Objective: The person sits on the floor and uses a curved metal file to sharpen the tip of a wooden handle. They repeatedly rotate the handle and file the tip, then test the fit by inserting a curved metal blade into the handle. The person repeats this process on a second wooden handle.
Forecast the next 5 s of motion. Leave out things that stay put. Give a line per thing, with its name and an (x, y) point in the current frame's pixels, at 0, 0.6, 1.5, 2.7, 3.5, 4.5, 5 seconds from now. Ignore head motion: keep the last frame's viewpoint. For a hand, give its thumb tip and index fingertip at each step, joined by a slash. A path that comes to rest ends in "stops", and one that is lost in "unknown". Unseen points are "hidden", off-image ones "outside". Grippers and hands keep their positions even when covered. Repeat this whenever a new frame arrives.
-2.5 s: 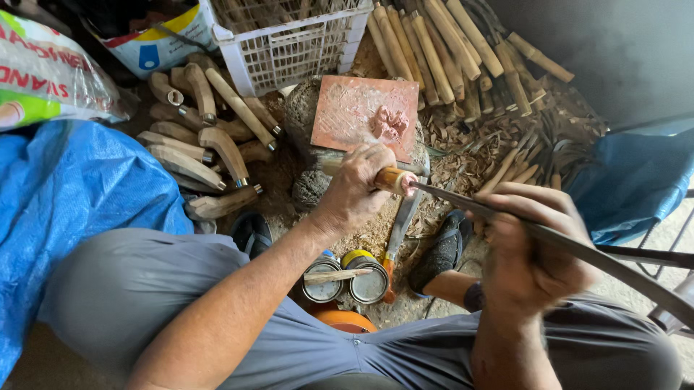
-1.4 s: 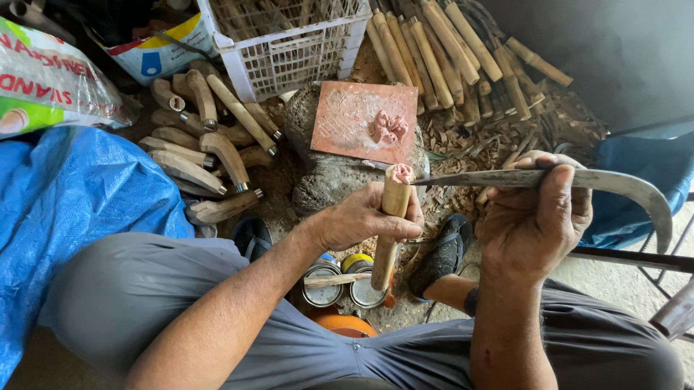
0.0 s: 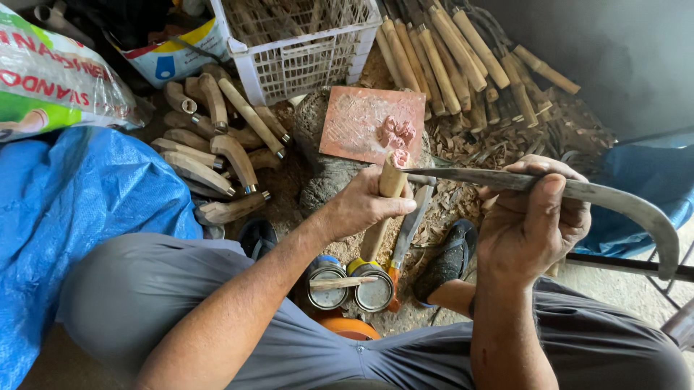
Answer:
straight wooden handle: (385, 204) (384, 200) (391, 183) stops
curved metal sickle blade: (569, 188) (574, 190) (586, 211) (598, 196) (590, 199) (586, 208) (582, 230)
left hand: (413, 208)/(404, 212) (413, 204)/(402, 204) (404, 189)/(403, 176) (402, 187)/(393, 180) (409, 190)/(395, 190) (405, 189)/(404, 177) (396, 190)/(390, 185)
right hand: (562, 184)/(537, 174) (564, 188)/(541, 176) (570, 204)/(549, 195) (589, 191)/(567, 185) (579, 196)/(559, 188) (571, 208)/(552, 195) (560, 214)/(553, 206)

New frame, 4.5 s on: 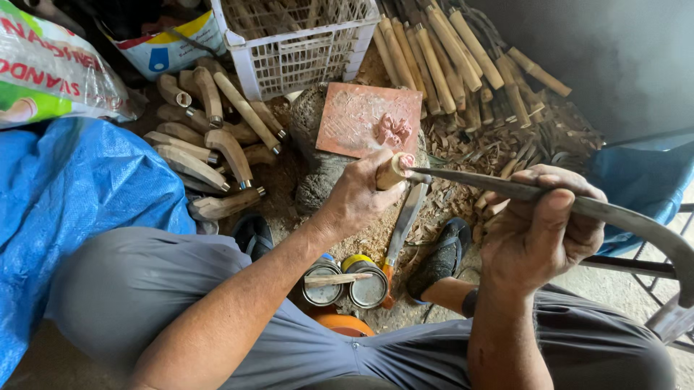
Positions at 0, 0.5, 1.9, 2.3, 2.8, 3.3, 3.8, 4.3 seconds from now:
straight wooden handle: (386, 175) (386, 180) (389, 183) (388, 183) (389, 182) (387, 185) (379, 180) (359, 167)
curved metal sickle blade: (580, 205) (576, 225) (585, 199) (576, 195) (583, 200) (565, 229) (580, 226) (583, 223)
left hand: (402, 185)/(401, 173) (393, 186)/(387, 182) (403, 197)/(398, 187) (401, 198)/(397, 188) (403, 194)/(394, 186) (416, 192)/(390, 189) (401, 185)/(397, 181) (388, 179)/(390, 166)
right hand: (565, 204)/(547, 191) (555, 210)/(549, 202) (595, 200)/(573, 188) (582, 194)/(563, 184) (584, 196)/(557, 188) (531, 215)/(525, 204) (593, 235)/(580, 216) (605, 232)/(586, 217)

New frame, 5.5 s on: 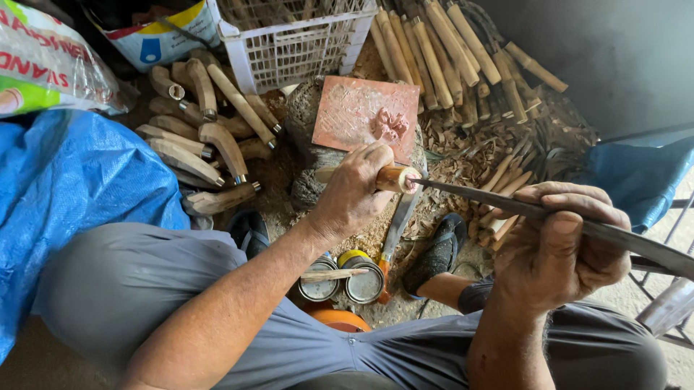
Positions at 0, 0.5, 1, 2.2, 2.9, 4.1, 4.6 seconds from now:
straight wooden handle: (377, 177) (384, 174) (384, 177) (393, 185) (395, 185) (390, 182) (388, 183)
curved metal sickle blade: (575, 224) (594, 222) (577, 218) (572, 217) (580, 217) (583, 228) (572, 221)
left hand: (405, 184)/(389, 176) (397, 181)/(385, 179) (399, 186)/(385, 177) (407, 200)/(411, 189) (409, 204)/(411, 195) (406, 193)/(394, 185) (408, 193)/(394, 189)
right hand: (571, 220)/(558, 205) (619, 220)/(601, 215) (575, 214)/(558, 201) (567, 213)/(549, 201) (583, 215)/(564, 205) (588, 217)/(575, 208) (573, 214)/(554, 203)

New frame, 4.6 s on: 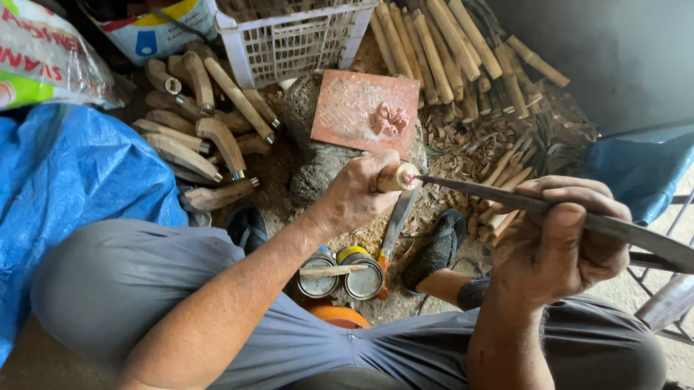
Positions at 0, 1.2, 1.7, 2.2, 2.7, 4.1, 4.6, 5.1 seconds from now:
curved metal sickle blade: (575, 218) (585, 218) (585, 218) (579, 228) (577, 219) (573, 230) (560, 229) (566, 227)
left hand: (408, 189)/(394, 185) (408, 190)/(398, 183) (409, 190)/(397, 182) (407, 186)/(389, 181) (411, 179)/(384, 180) (401, 179)/(392, 170) (400, 177)/(386, 169) (396, 179)/(383, 172)
right hand: (576, 211)/(556, 200) (608, 215)/(580, 206) (596, 213)/(573, 203) (581, 228)/(568, 210) (583, 218)/(564, 207) (574, 225)/(566, 206) (561, 229)/(549, 206) (568, 225)/(559, 204)

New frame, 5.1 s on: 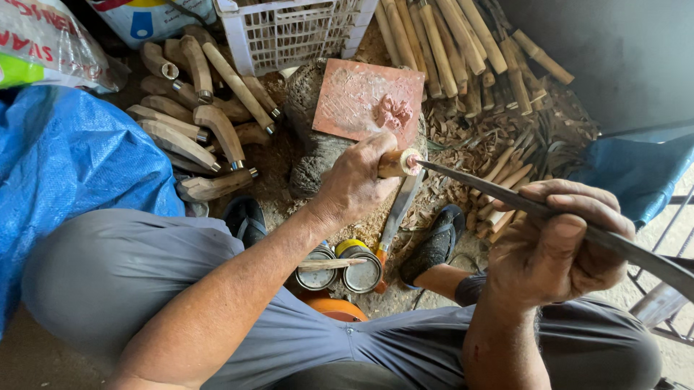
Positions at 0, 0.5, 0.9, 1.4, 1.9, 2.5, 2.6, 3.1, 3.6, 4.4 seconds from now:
straight wooden handle: (388, 164) (385, 174) (389, 175) (381, 168) (375, 161) (366, 144) (370, 142) (371, 142) (365, 119) (377, 163)
curved metal sickle blade: (575, 226) (593, 192) (593, 172) (561, 164) (489, 235) (481, 199) (490, 192) (489, 169) (487, 36) outside
left hand: (400, 173)/(386, 165) (423, 179)/(401, 178) (424, 181)/(400, 173) (421, 170)/(399, 165) (406, 168)/(395, 134) (389, 155)/(377, 140) (389, 146)/(379, 139) (393, 142)/(385, 138) (391, 123)/(377, 105) (397, 131)/(416, 113)
right hand: (578, 225)/(568, 203) (596, 182)/(576, 177) (575, 160)/(556, 158) (514, 141)/(507, 146) (483, 215)/(469, 188) (427, 155)/(434, 142) (426, 136)/(429, 126) (436, 119)/(431, 127) (419, 32)/(419, 39) outside

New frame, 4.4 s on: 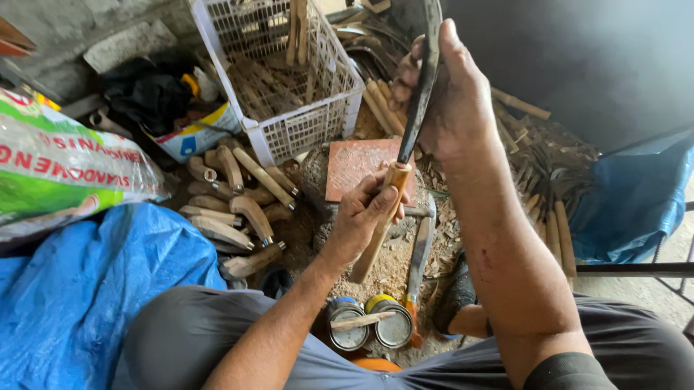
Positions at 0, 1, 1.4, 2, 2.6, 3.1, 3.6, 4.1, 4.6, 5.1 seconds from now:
straight wooden handle: (381, 221) (375, 224) (376, 223) (374, 206) (385, 200) (422, 196) (380, 211) (391, 204) (377, 204) (406, 197)
curved metal sickle blade: (429, 60) (422, 72) (430, 83) (412, 99) (469, 110) (564, 168) (415, 128) (457, 90) (450, 108) (575, 228)
left hand: (391, 193)/(406, 176) (402, 189)/(402, 183) (397, 190)/(402, 187) (404, 195)/(395, 201) (412, 193)/(397, 197) (447, 194)/(430, 193) (405, 210)/(395, 198) (412, 211)/(402, 191) (393, 193)/(382, 206) (431, 187)/(411, 201)
right hand: (456, 22)/(418, 50) (438, 37)/(411, 60) (451, 47)/(423, 69) (429, 84)/(399, 112) (451, 119)/(457, 142) (481, 158)/(480, 159) (408, 155)/(414, 166) (458, 75)/(462, 97) (444, 124)/(458, 146) (477, 187)/(484, 201)

